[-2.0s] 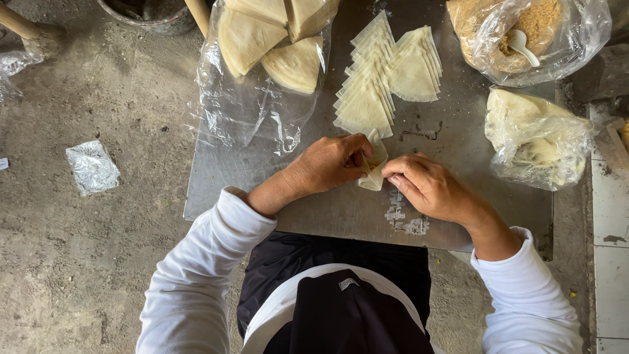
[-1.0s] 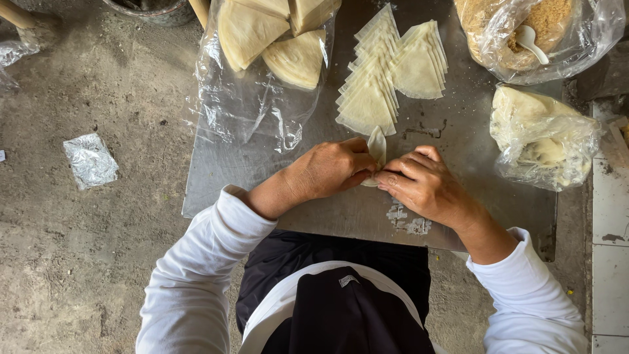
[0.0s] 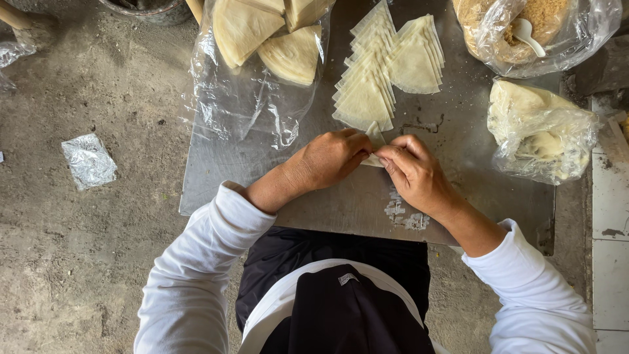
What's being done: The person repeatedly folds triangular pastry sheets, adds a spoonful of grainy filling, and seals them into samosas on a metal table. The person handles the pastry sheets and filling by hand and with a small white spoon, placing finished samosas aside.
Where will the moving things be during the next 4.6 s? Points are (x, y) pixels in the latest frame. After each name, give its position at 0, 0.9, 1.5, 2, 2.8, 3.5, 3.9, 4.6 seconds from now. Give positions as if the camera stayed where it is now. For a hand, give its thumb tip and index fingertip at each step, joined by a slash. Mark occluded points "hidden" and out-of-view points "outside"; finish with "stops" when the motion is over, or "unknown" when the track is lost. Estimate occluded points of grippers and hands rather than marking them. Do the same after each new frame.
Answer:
left hand: (366, 156)/(367, 150) (367, 162)/(365, 153) (367, 156)/(365, 148) (368, 159)/(363, 148) (366, 150)/(364, 141) (369, 144)/(365, 136) (370, 147)/(370, 134) (374, 149)/(373, 136)
right hand: (380, 160)/(380, 154) (375, 164)/(377, 156) (374, 163)/(374, 151) (374, 158)/(377, 148) (379, 155)/(379, 142) (378, 150)/(382, 142) (375, 167)/(377, 144) (377, 152)/(380, 139)

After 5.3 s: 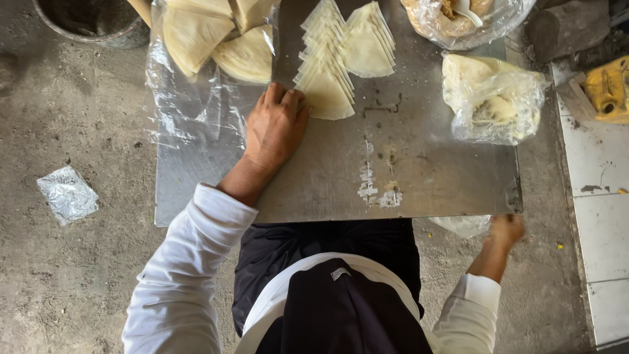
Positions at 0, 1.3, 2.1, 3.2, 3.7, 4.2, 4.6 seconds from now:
small white plastic spoon: (466, 11) (466, 11) (466, 11) (462, 6) (469, 6) outside (485, 18)
triangular pastry sheet: (327, 96) (318, 92) (399, 53) (340, 125) stops
left hand: (308, 108)/(299, 100) (299, 97)/(291, 80) (306, 100)/(304, 95) (320, 127)/(316, 116) (320, 131)/(315, 117) stops
right hand: (503, 201)/(504, 205) (317, 116)/(318, 108) (404, 29)/(401, 34) (463, 38)/(472, 18) (487, 24)/(487, 20) (519, 17)/(508, 14) (522, 44)/(515, 34)

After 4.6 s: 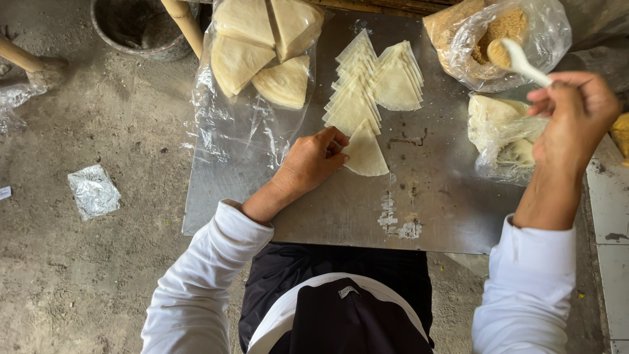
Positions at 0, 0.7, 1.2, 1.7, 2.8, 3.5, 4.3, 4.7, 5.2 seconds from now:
small white plastic spoon: (520, 63) (375, 150) (373, 153) (513, 73) (489, 58) stops
left hand: (345, 158)/(342, 143) (342, 157)/(341, 145) (340, 157)/(342, 144) (346, 151)/(343, 142) (350, 158)/(350, 145) (354, 160)/(352, 149) (357, 171)/(356, 159) (357, 168)/(359, 158) (358, 166)/(359, 155)
right hand: (556, 91)/(550, 81) (410, 157)/(406, 154) (406, 162)/(402, 158) (550, 103)/(542, 99) (384, 167)/(385, 161) (378, 163)/(374, 156) (366, 175)/(364, 165) (366, 178)/(366, 164) (367, 175)/(368, 160)

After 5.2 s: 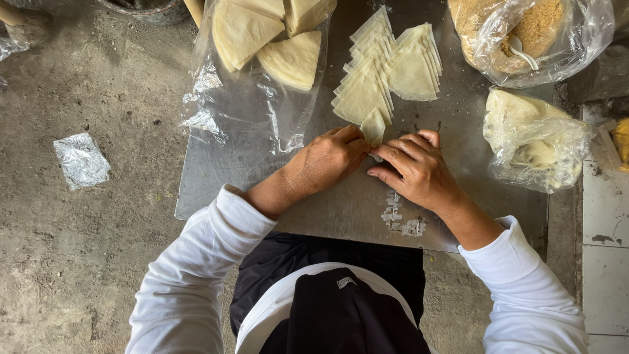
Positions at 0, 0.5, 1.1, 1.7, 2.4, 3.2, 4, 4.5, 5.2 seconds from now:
left hand: (364, 158)/(366, 146) (363, 158)/(363, 151) (368, 152)/(364, 142) (364, 153)/(358, 146) (364, 146)/(361, 141) (368, 138)/(366, 130) (361, 139)/(369, 126) (369, 140)/(368, 126) (345, 117)/(334, 106)
right hand: (373, 169)/(376, 153) (381, 157)/(381, 155) (369, 166)/(375, 158) (369, 162)/(376, 158) (371, 155)/(376, 149) (376, 149)/(379, 142) (374, 160)/(378, 135) (374, 146)/(378, 129) (502, 248)/(508, 246)

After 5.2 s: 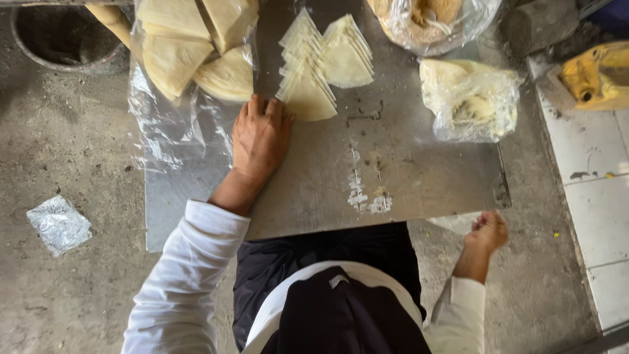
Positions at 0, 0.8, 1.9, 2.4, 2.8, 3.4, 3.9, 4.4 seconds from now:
triangular pastry sheet: (309, 99) (309, 99) (363, 62) (306, 126) (322, 130) (321, 129) (318, 136) (318, 137)
left hand: (292, 117)/(279, 109) (290, 106)/(281, 100) (279, 98)/(275, 84) (299, 124)/(288, 111) (303, 135)/(295, 118) (300, 136)/(294, 125) (298, 145)/(294, 134) (301, 141)/(294, 131)
right hand: (486, 210)/(491, 206) (603, 178)/(585, 192) (363, 55)/(363, 51) (311, 149)/(307, 139) (359, 110)/(347, 113) (338, 109)/(322, 92) (401, 55)/(399, 43) (439, 39)/(443, 28)

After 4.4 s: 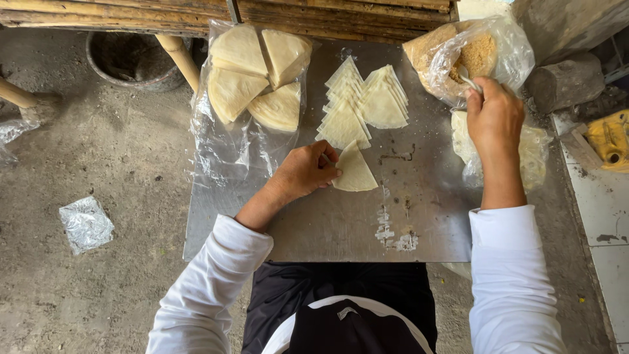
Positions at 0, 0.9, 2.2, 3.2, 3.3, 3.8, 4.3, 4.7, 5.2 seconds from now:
small white plastic spoon: (470, 81) (469, 77) (367, 174) (385, 166) (416, 143) (457, 76) stops
right hand: (472, 93)/(477, 84) (489, 84)/(484, 84) (400, 174)/(396, 172) (420, 174)/(419, 174) (459, 160)/(452, 164) (415, 142)/(413, 130) (373, 191)/(371, 185) (372, 193)/(370, 185) (369, 184)/(363, 182)

